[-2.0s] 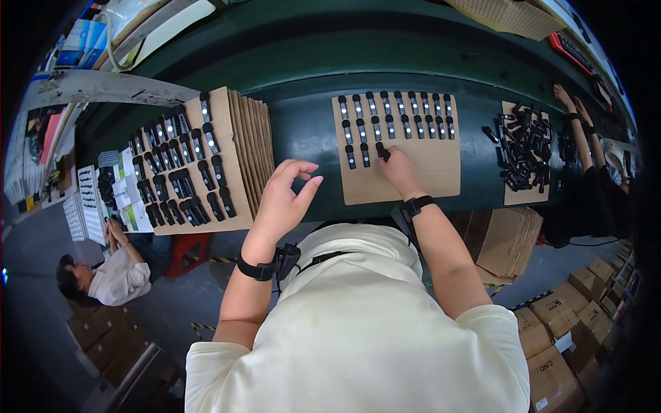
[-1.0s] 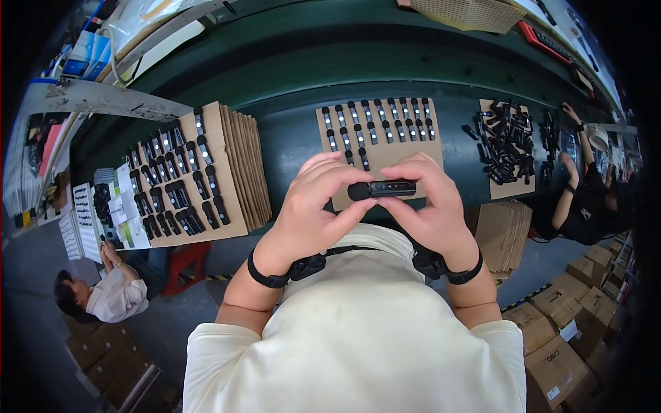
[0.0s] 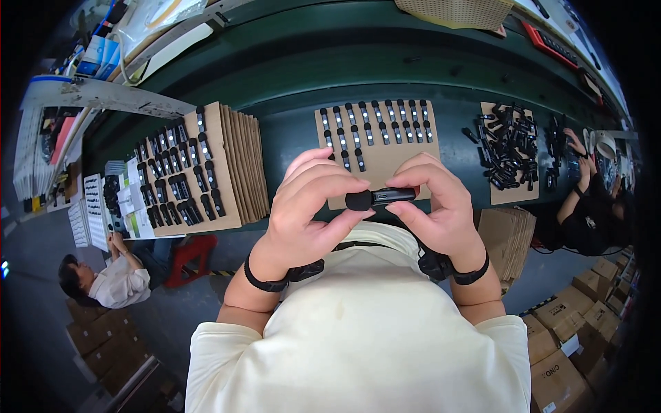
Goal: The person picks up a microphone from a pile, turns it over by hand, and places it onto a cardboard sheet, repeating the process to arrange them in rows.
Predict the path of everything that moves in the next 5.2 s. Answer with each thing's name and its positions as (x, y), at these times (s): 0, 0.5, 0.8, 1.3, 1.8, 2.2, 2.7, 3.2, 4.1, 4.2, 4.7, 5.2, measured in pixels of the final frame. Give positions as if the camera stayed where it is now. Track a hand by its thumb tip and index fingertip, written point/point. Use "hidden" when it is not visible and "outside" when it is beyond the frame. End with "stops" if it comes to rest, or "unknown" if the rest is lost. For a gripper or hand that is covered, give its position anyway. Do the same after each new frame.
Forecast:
black microphone: (380, 197) (372, 196) (372, 161) (372, 162) (374, 156) stops
black microphone: hidden hidden hidden hidden hidden hidden hidden hidden (387, 109) (390, 117) (386, 180) (390, 198)
black microphone: hidden hidden hidden hidden hidden hidden hidden hidden (429, 118) (439, 129) (453, 186) (448, 209)
left hand: (367, 213)/(362, 187) (365, 208)/(361, 182) (347, 177)/(340, 150) (308, 177)/(305, 166) (307, 177)/(303, 168) (324, 149)/(323, 142) (330, 91)/(327, 89) (338, 80)/(333, 74) (372, 124)/(369, 107) (376, 135)/(370, 111) (378, 196)/(378, 170) (384, 212)/(382, 184)
right hand: (389, 209)/(391, 185) (384, 207)/(388, 185) (384, 174)/(385, 161) (374, 171)/(381, 168) (375, 165)/(383, 162) (391, 154)/(394, 153) (439, 101)/(441, 98) (404, 74)/(409, 71) (403, 124)/(404, 103) (404, 132)/(404, 110) (401, 200)/(408, 166) (403, 211)/(409, 185)

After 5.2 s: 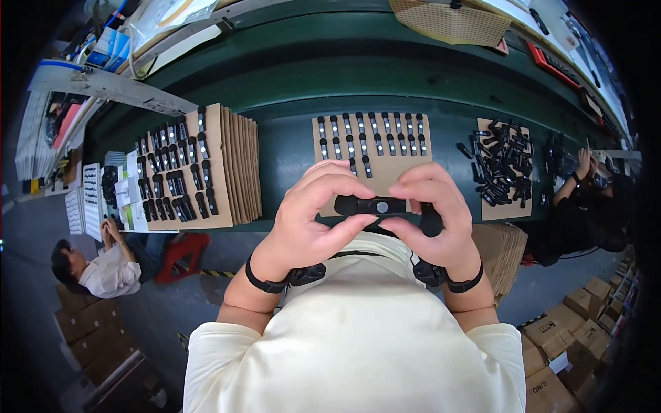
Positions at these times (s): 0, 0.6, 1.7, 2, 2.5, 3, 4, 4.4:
black microphone: (372, 205) (389, 164) hidden hidden (381, 166) stops
black microphone: (430, 219) (400, 172) (369, 168) (366, 176) (371, 198) (371, 199) (368, 186) (399, 165)
left hand: (368, 220)/(366, 192) (333, 172)/(329, 156) (342, 178)/(338, 165) (353, 187)/(351, 165) (358, 209)/(358, 185) (356, 208)/(360, 186) (352, 200)/(357, 175) (329, 166)/(327, 148)
right hand: (385, 219)/(391, 194) (391, 176)/(395, 168) (370, 176)/(370, 152) (370, 186)/(368, 156) (374, 206)/(375, 183) (377, 205)/(375, 184) (376, 196)/(380, 174) (399, 173)/(404, 171)

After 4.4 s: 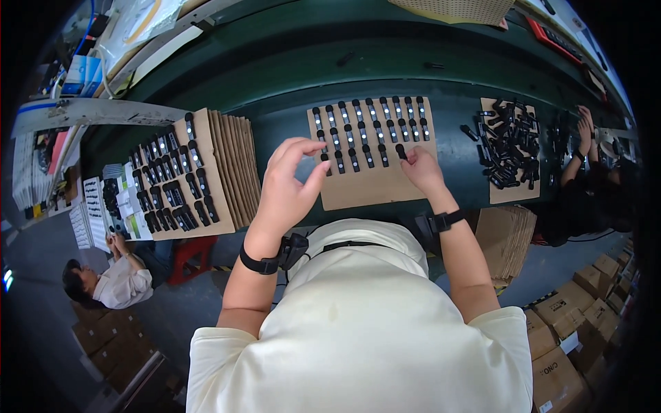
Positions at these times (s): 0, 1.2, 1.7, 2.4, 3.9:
black microphone: hidden (318, 64) (326, 75) (342, 102) (362, 203)
black microphone: hidden (408, 65) (409, 76) (409, 103) (425, 211)
left hand: (325, 167)/(321, 148) (295, 102)/(293, 101) (301, 90)/(296, 85) (328, 118)/(325, 105) (364, 215)/(357, 189)
right hand: (402, 161)/(407, 157) (421, 106)/(424, 96) (406, 78)/(404, 68) (389, 117)/(390, 102) (382, 211)/(384, 189)

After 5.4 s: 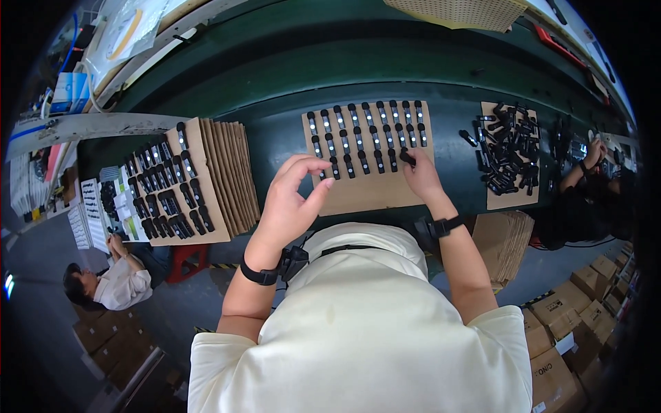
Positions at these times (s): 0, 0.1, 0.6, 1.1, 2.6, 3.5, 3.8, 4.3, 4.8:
black microphone: (408, 158) (395, 161) (363, 224) (353, 259) (388, 189) (417, 158) stops
black microphone: hidden hidden hidden hidden hidden hidden hidden (396, 69) (409, 94)
left hand: (327, 183)/(326, 167) (338, 187)/(337, 168) (350, 217)/(352, 192) (352, 239)/(356, 219) (348, 206)/(347, 181) (331, 197)/(329, 179) (340, 191)/(338, 174) (351, 186)/(345, 170) (361, 182)/(349, 168)
right hand: (402, 165)/(406, 154) (394, 169)/(395, 151) (381, 215)/(380, 190) (373, 234)/(376, 216) (398, 185)/(401, 167) (414, 162)/(422, 160) (416, 155)/(423, 152) (407, 79)/(408, 67) (400, 70)/(402, 65)

